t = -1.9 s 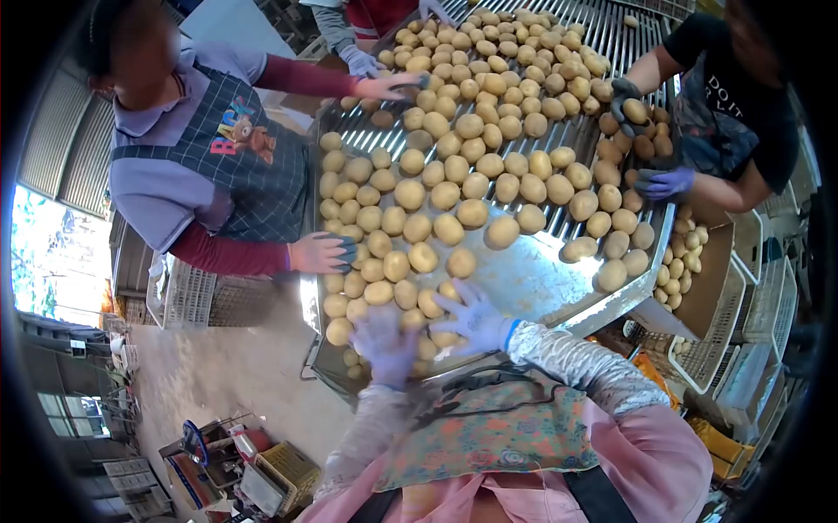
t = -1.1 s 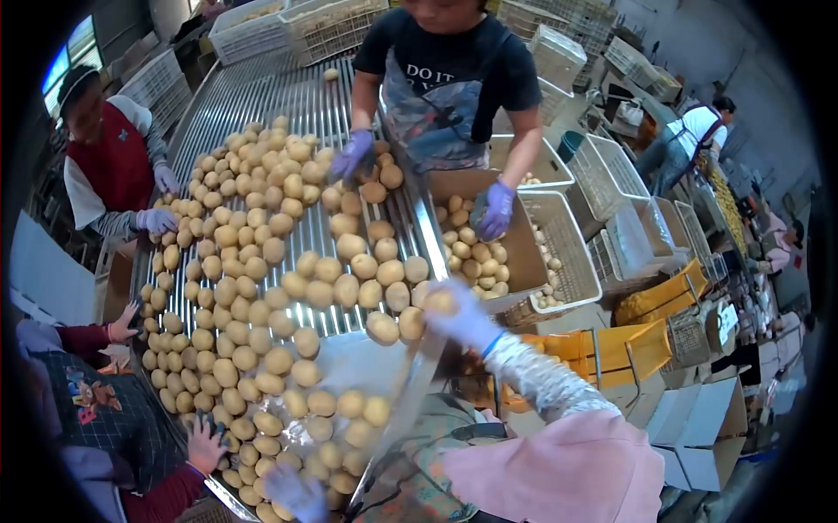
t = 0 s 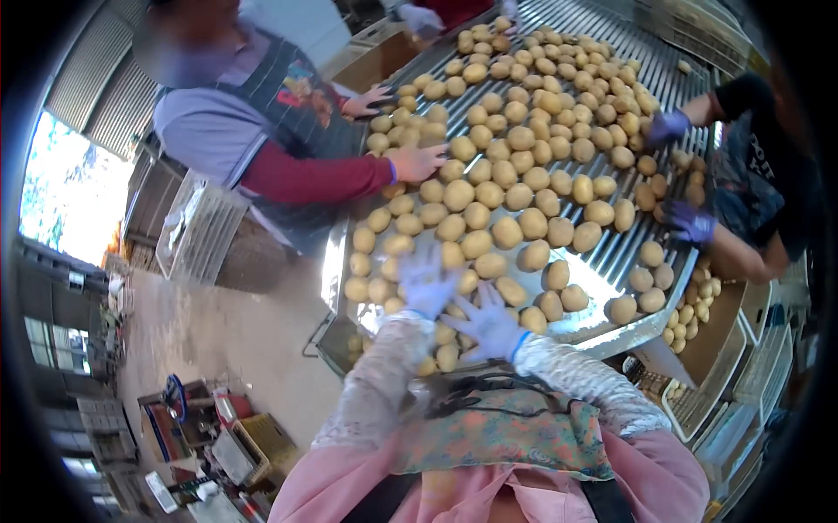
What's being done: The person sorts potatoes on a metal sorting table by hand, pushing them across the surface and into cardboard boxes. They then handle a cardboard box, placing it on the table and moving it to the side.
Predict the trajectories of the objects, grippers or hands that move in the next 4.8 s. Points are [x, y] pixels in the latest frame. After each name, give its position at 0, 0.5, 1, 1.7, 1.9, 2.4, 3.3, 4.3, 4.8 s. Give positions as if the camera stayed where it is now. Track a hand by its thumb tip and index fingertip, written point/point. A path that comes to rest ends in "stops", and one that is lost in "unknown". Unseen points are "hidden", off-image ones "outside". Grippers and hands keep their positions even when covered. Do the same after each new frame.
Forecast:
left hand: [461, 273]/[437, 242] [386, 359]/[390, 346] [439, 298]/[424, 260] [448, 347]/[448, 314] [397, 315]/[382, 289] [456, 281]/[453, 255] [451, 322]/[432, 291] [421, 346]/[424, 320] [450, 266]/[443, 234]
right hand: [464, 358]/[446, 317] [472, 363]/[439, 340] [505, 312]/[502, 307] [519, 328]/[515, 287] [445, 359]/[431, 331] [643, 279]/[653, 255] [482, 346]/[487, 300] [514, 333]/[500, 296] [441, 380]/[424, 370]

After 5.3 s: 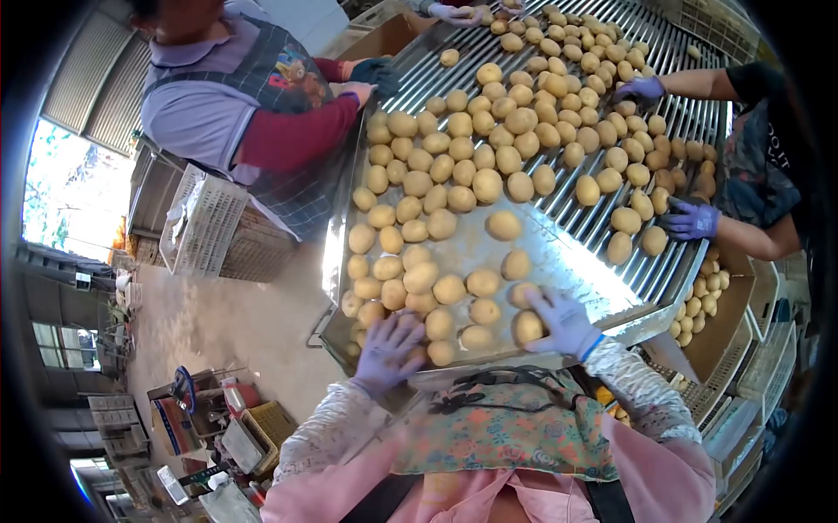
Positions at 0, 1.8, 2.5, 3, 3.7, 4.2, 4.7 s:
yellow potato: hidden [566, 284] [624, 311] hidden hidden hidden hidden
yellow potato: hidden hidden hidden hidden [532, 309] [646, 321] hidden
left hand: [417, 355]/[422, 328] [516, 282]/[510, 246] [499, 339]/[507, 302] [476, 297]/[469, 265] [487, 334]/[483, 305] [500, 327]/[519, 311] [464, 355]/[472, 325]
right hand: [530, 350]/[526, 293] [574, 275]/[555, 265] [622, 312]/[621, 298] [626, 281]/[647, 237] [528, 325]/[529, 297] [637, 321]/[651, 302] [674, 322]/[681, 307]

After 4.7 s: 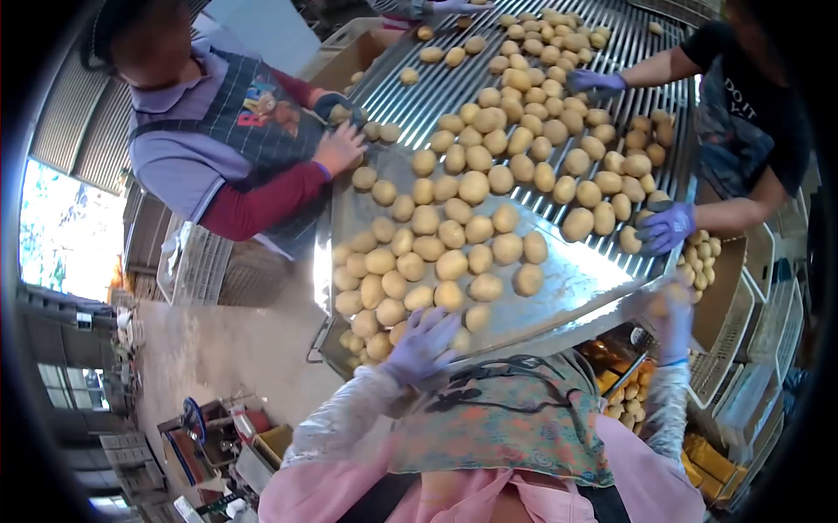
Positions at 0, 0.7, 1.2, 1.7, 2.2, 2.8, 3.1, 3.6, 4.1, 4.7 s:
grey-green bag on wire frame: hidden [376, 447] [376, 447] [376, 447] [376, 447] [350, 494] [358, 459] [354, 353] [348, 363] [371, 371]
left hand: [456, 351]/[460, 321] [396, 352]/[391, 331] [450, 303]/[439, 271] [356, 338]/[351, 329] [394, 472]/[389, 468] [367, 488]/[366, 485] [381, 453]/[382, 453] [339, 316]/[338, 314] [424, 418]/[416, 405] [443, 410]/[443, 407]
right hand: [664, 292]/[670, 278] [514, 328]/[496, 277] [457, 324]/[436, 315] [426, 365]/[402, 347] [400, 378]/[378, 367] [403, 350]/[393, 335] [401, 349]/[389, 336] [405, 351]/[395, 338] stops

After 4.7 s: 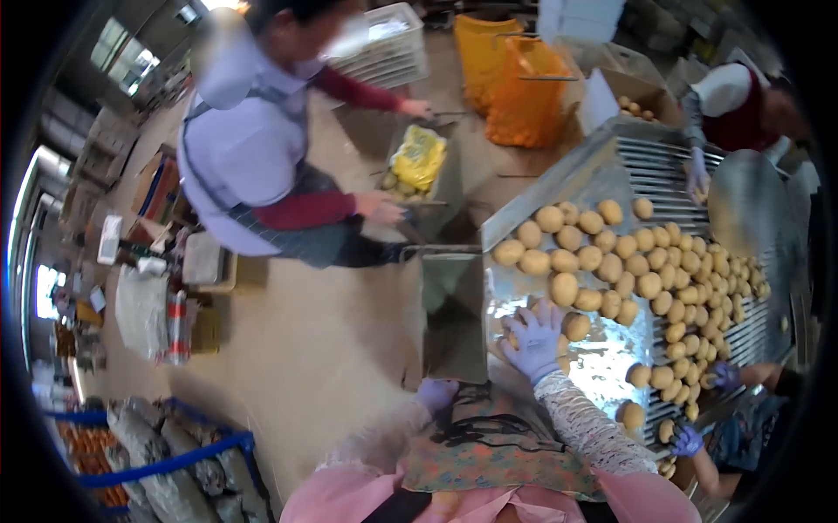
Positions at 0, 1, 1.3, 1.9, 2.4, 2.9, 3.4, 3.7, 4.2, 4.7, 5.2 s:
grey-green bag on wire frame: [453, 318] [453, 302] [459, 295] [513, 301] stops
yellow potato: hidden hidden hidden hidden hidden hidden hidden [712, 235] [664, 390] hidden hidden
yellow potato: hidden hidden hidden hidden hidden hidden hidden hidden hidden [634, 394] [628, 374]
left hand: [451, 392]/[451, 388] [453, 375]/[451, 364] [452, 363]/[449, 356] [606, 321]/[613, 290] [605, 232]/[601, 203] [664, 247]/[658, 226] [598, 352]/[614, 325] [592, 344]/[606, 314] [592, 347]/[607, 318] [597, 362]/[620, 339] [587, 390]/[609, 372]
right hand: [504, 342]/[508, 324] [543, 372]/[561, 350] [545, 371]/[563, 348] [581, 374]/[595, 354] [718, 354]/[729, 351] [715, 312]/[723, 308] [682, 324]/[688, 319] [700, 242]/[708, 227] [655, 388]/[668, 379] [619, 465]/[631, 454] [628, 380]/[643, 371]

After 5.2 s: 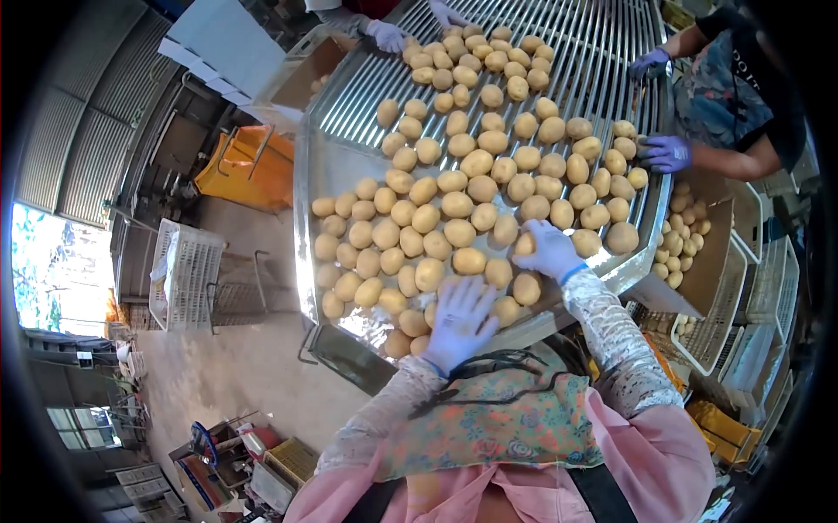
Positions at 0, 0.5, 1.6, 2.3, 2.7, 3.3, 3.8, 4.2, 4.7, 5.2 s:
yellow potato: [524, 245] [587, 324] [650, 349] hidden hidden hidden hidden hidden hidden hidden
round tan potato: [622, 238] [622, 238] [622, 238] [631, 270] hidden hidden hidden hidden hidden hidden
left hand: [487, 314]/[482, 282] [542, 277]/[549, 259] [453, 319]/[452, 282] [402, 280]/[383, 250] [489, 308]/[474, 266] [433, 334]/[423, 300] [490, 268]/[480, 234] [501, 199]/[504, 181] [475, 333]/[476, 296] [438, 326]/[419, 293]
right hand: [523, 253]/[529, 227] [595, 304]/[576, 283] [636, 345]/[638, 330] [624, 275]/[624, 258] [578, 288]/[583, 241] [575, 159]/[566, 144] [563, 238]/[563, 212] [627, 336]/[626, 312] [630, 358]/[620, 349] [538, 304]/[526, 269]

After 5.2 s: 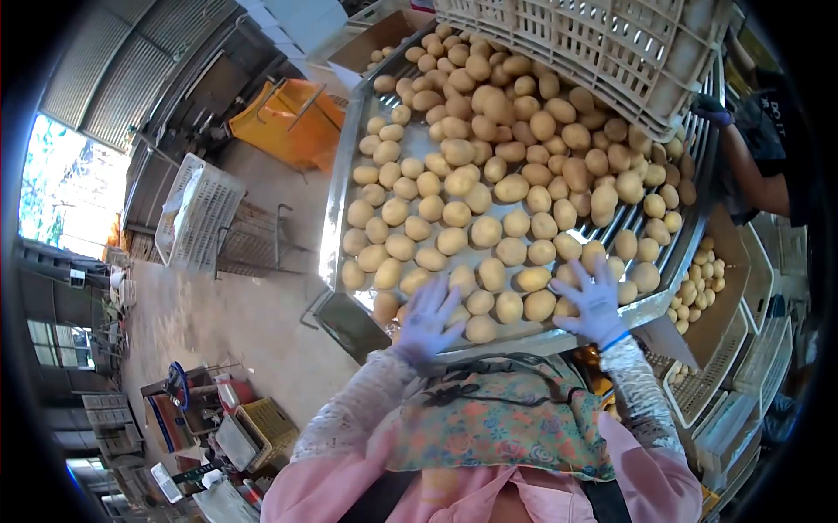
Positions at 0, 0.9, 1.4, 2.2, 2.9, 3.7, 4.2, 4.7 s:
left hand: [459, 319]/[448, 282] [487, 239]/[477, 212] [467, 306]/[470, 269] [444, 283]/[417, 249] [470, 303]/[470, 275] [613, 329]/[631, 299] [487, 305]/[483, 266] [429, 277]/[409, 246]
right hand: [559, 319]/[557, 282] [566, 317]/[565, 292] [645, 363]/[649, 346] [584, 294]/[590, 262] [558, 207]/[569, 178] [639, 346]/[631, 322] [637, 268]/[654, 241] [618, 310]/[634, 283]

